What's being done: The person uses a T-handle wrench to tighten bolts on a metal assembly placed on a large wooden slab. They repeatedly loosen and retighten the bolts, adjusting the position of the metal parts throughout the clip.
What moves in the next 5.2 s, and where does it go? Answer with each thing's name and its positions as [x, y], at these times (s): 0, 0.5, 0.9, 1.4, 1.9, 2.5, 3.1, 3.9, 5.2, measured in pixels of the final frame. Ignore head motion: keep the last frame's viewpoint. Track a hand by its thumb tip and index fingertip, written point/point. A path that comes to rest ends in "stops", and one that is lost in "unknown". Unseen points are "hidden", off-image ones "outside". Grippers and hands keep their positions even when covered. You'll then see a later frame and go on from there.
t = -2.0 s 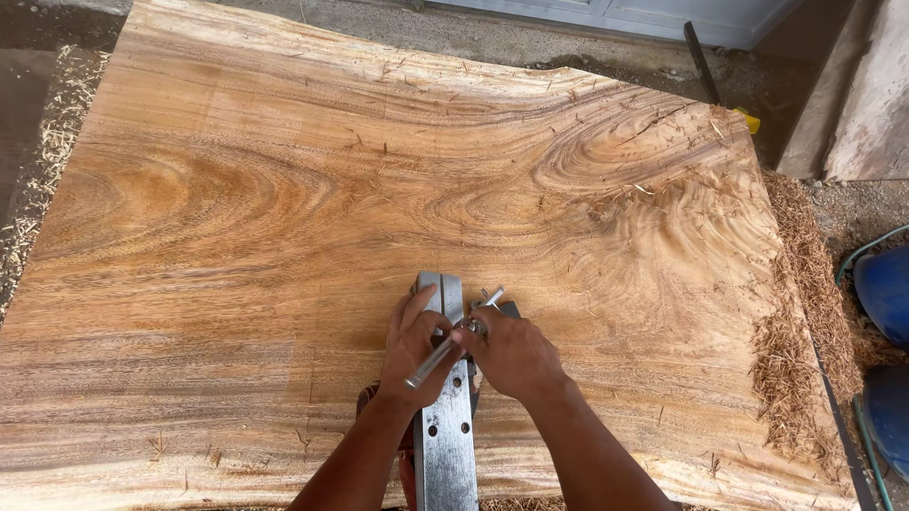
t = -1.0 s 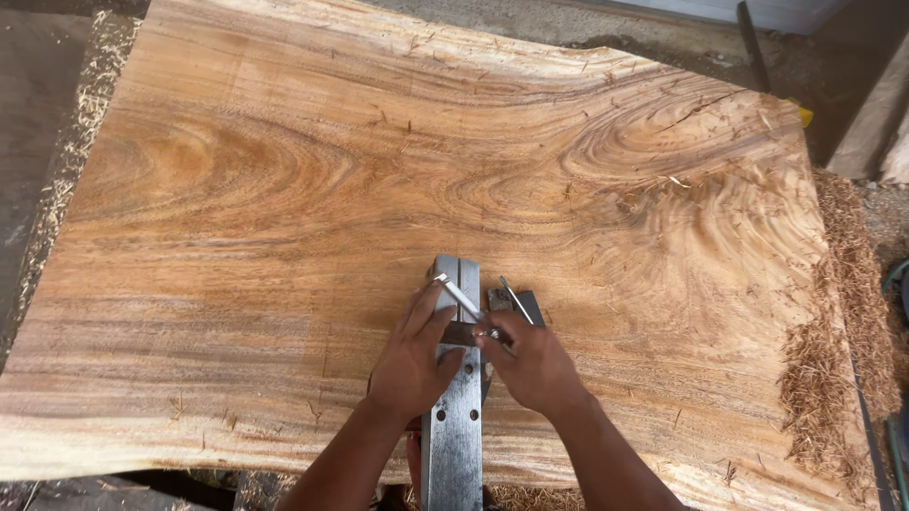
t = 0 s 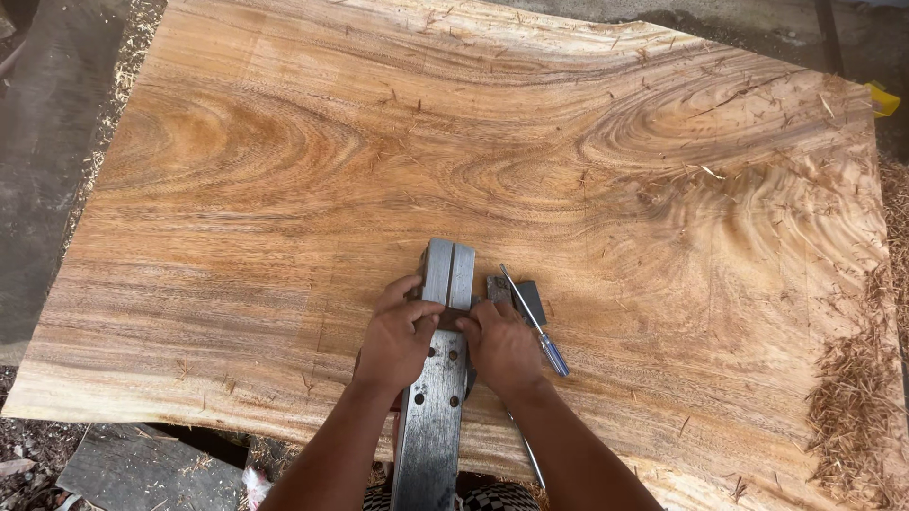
left hand: [436, 318]/[438, 307] [437, 318]/[435, 310] [437, 317]/[434, 309] [439, 319]/[424, 312] [424, 320]/[424, 314] [428, 324]/[425, 319] [431, 322]/[433, 316] [443, 313]/[426, 305] [410, 307]/[414, 311]
right hand: [462, 324]/[477, 322] [460, 324]/[463, 320] [462, 323]/[460, 316] [457, 335]/[466, 325] [457, 326]/[465, 320] [455, 334]/[468, 321] [459, 326]/[465, 319] [457, 320]/[476, 310] [445, 319]/[452, 314]

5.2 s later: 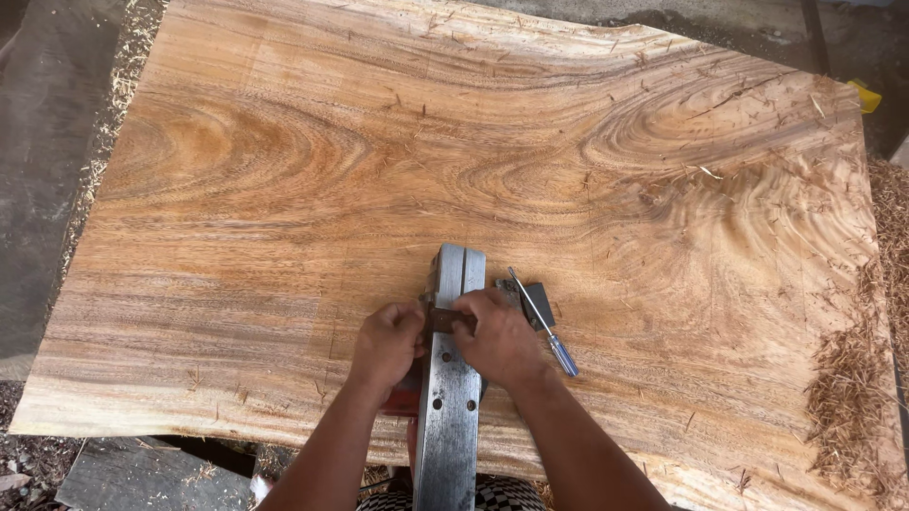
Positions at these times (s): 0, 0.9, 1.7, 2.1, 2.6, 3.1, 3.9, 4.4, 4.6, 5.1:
electric hand planer with silver sole: [450, 378] [453, 382] [454, 383] [455, 384] [456, 382] [453, 382] [452, 355] stops
dark three-hole blade clamp plate: [449, 321] [452, 326] [451, 327] [451, 327] [452, 325] [455, 327] [480, 267] [522, 271] [522, 272] [516, 265]
left hand: [421, 312]/[424, 316] [438, 323]/[420, 327] [437, 312]/[420, 322] [443, 321]/[424, 325] [435, 310]/[417, 320] [434, 320]/[419, 326] [459, 260]/[460, 252] [513, 259]/[513, 251] [506, 252]/[509, 246] [554, 287]/[562, 276]
right hand: [457, 324]/[463, 318] [459, 329]/[474, 327] [457, 330]/[470, 324] [457, 328]/[462, 322] [460, 324]/[466, 317] [485, 345]/[485, 334] [561, 324]/[562, 321] [565, 309]/[564, 308] [569, 308]/[569, 305] [590, 315]/[586, 303]

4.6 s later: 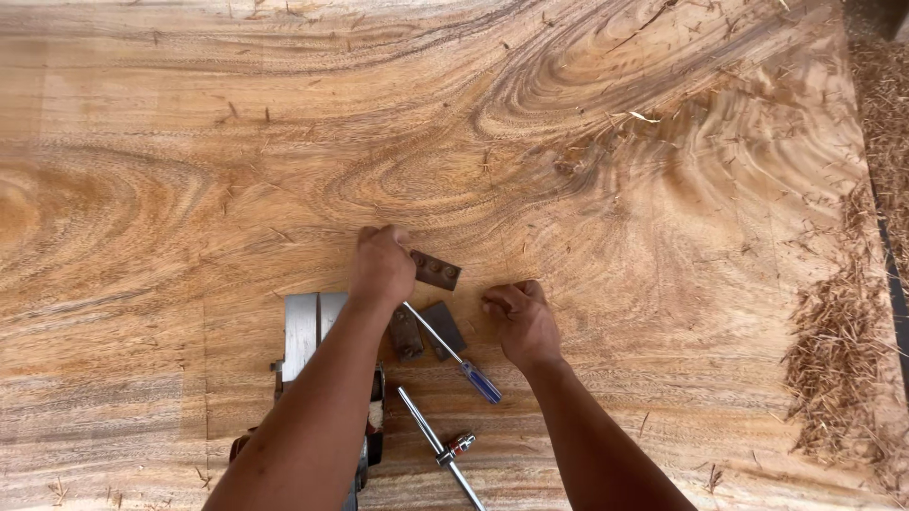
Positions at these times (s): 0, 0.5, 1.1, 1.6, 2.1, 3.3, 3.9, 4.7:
chrome T-handle socket wrench: [445, 454] [445, 454] [445, 454] [445, 454] [445, 454] hidden [446, 432] [366, 384]
electric hand planer with silver sole: [320, 414] [320, 414] [320, 414] [311, 442] [320, 446] [337, 439] stops
left hand: [403, 253]/[408, 244] [464, 283]/[473, 268] [465, 295]/[478, 278] [275, 359]/[258, 363] [301, 382]/[281, 364] [323, 414]/[312, 376] stops
right hand: [484, 304]/[486, 298] [512, 305]/[508, 290] [512, 304]/[513, 287] [501, 312]/[510, 278] [430, 420]/[433, 391] [391, 421]/[389, 356] [438, 443]/[460, 419] [372, 352]/[358, 361]

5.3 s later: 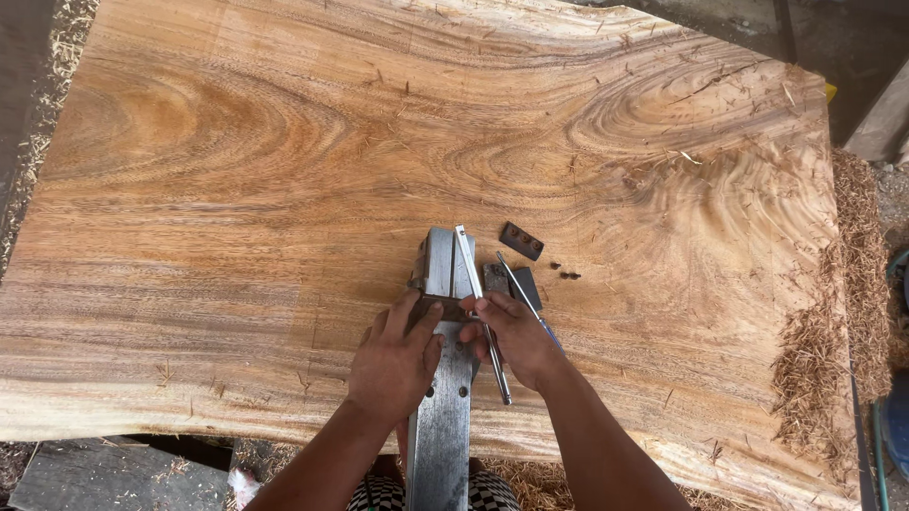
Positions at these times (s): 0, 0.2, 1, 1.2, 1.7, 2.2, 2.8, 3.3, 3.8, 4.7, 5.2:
chrome T-handle socket wrench: [483, 314] [484, 311] [484, 292] [484, 295] [489, 302] [484, 313] [491, 308] [491, 303] [492, 298] [496, 305] [489, 294]
left hand: [439, 341]/[434, 307] [439, 341]/[435, 308] [459, 209]/[473, 225] [458, 212]/[462, 243] [431, 249]/[444, 238] [456, 358]/[457, 348] [489, 319]/[485, 299] [491, 332]/[487, 302] [491, 318]/[484, 296] [484, 316]/[481, 300] [480, 328]/[485, 294]
right hand: [480, 299]/[463, 309] [481, 297]/[463, 308] [472, 292]/[492, 294] [469, 295]/[490, 295] [470, 309]/[490, 300] [505, 306]/[474, 255] [501, 307]/[503, 264] [500, 303]/[480, 289] [498, 315]/[498, 291] [506, 300]/[509, 281] [506, 302]/[489, 285]

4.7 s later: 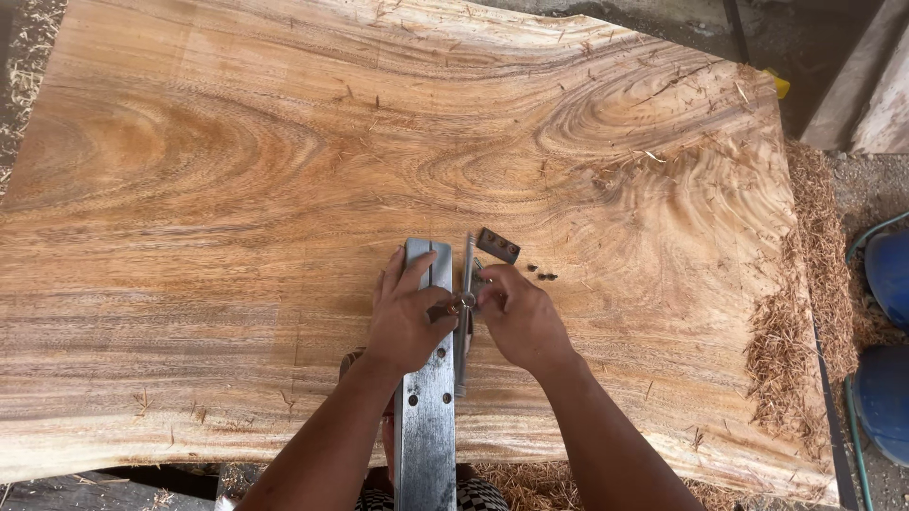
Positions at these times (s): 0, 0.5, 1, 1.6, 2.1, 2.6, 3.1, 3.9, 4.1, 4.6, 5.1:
chrome T-handle socket wrench: [466, 307] [458, 297] [465, 304] [457, 307] [467, 308] [453, 313] [450, 308] [443, 298] [445, 301] [444, 299] [450, 308]
left hand: [455, 319]/[451, 303] [452, 331]/[455, 297] [443, 336]/[432, 284] [422, 353]/[399, 311] [413, 352]/[398, 313] [412, 351]/[400, 310] [409, 351]/[399, 310] [403, 327]/[392, 294] [382, 242]/[389, 236] [386, 227]/[401, 245] [384, 311]/[397, 323]
right hand: [475, 302]/[477, 283] [475, 303]/[458, 288] [449, 312]/[467, 302] [450, 318]/[454, 302] [454, 300]/[458, 313] [435, 306]/[456, 326] [430, 312]/[452, 319] [436, 304]/[454, 302] [438, 307]/[454, 307] [428, 292]/[451, 305] [449, 318]/[453, 302]

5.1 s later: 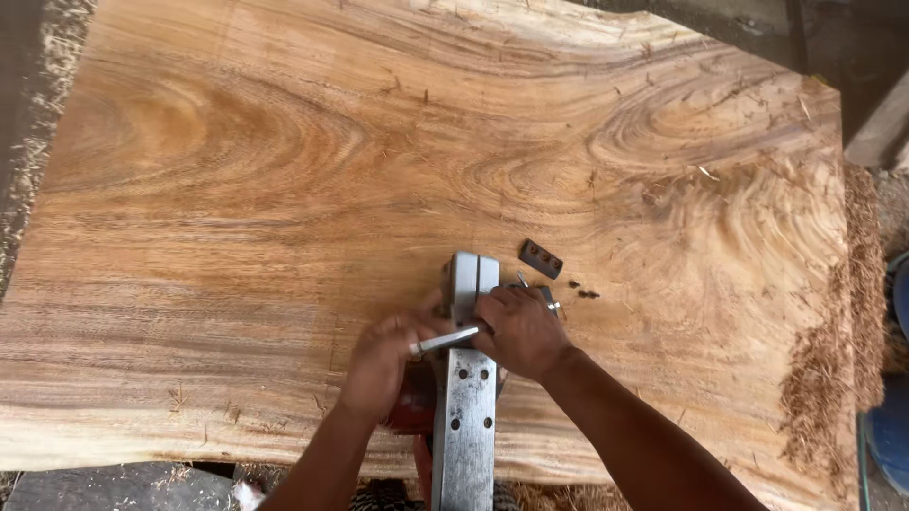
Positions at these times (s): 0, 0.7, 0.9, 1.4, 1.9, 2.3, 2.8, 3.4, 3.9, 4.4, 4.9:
chrome T-handle socket wrench: [480, 328] [482, 330] [471, 315] [481, 325] [473, 327] [477, 320] [480, 324] [489, 329] [480, 316] [479, 312] [471, 308]
left hand: [414, 329]/[426, 342] [474, 338]/[476, 320] [480, 340]/[471, 317] [483, 337]/[470, 318] [482, 339]/[477, 309] [481, 339]/[474, 318] [482, 342]/[476, 313] [483, 337]/[474, 314] [477, 335]/[469, 306] [478, 334]/[465, 313] [454, 362]/[444, 325]
right hand: [477, 336]/[481, 319] [492, 315]/[498, 280] [477, 326]/[482, 327] [495, 326]/[504, 314] [491, 343]/[464, 317] [495, 334]/[498, 328] [490, 320]/[490, 311] [493, 339]/[474, 332] [481, 328]/[482, 319] [487, 305]/[510, 297] [468, 331]/[476, 321]

